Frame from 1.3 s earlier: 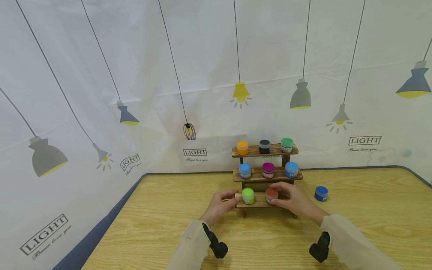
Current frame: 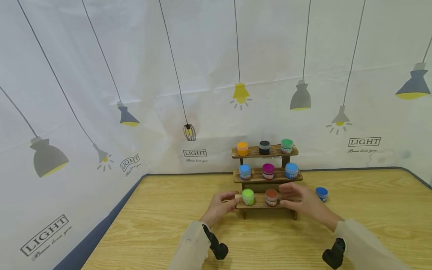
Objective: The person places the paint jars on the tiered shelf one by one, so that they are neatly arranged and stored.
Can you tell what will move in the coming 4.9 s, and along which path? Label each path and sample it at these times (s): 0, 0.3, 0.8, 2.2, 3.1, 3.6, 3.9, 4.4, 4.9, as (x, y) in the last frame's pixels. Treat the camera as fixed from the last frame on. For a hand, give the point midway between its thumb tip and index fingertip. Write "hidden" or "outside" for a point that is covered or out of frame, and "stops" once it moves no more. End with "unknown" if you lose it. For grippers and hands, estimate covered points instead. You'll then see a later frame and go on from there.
right hand: (277, 192) (285, 190) (301, 188) (314, 184) (313, 188) stops

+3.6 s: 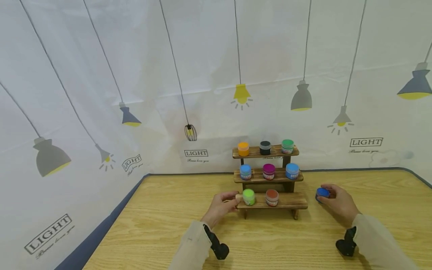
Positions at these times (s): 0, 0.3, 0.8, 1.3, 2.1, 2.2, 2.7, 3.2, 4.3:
dark blue paint jar: (323, 195) (322, 195) (323, 195) (324, 195) (320, 196) (319, 196) (315, 198) (311, 197) (299, 198)
right hand: (314, 189) (314, 189) (314, 189) (315, 189) (312, 189) (311, 189) (308, 190) (303, 189) (293, 191)

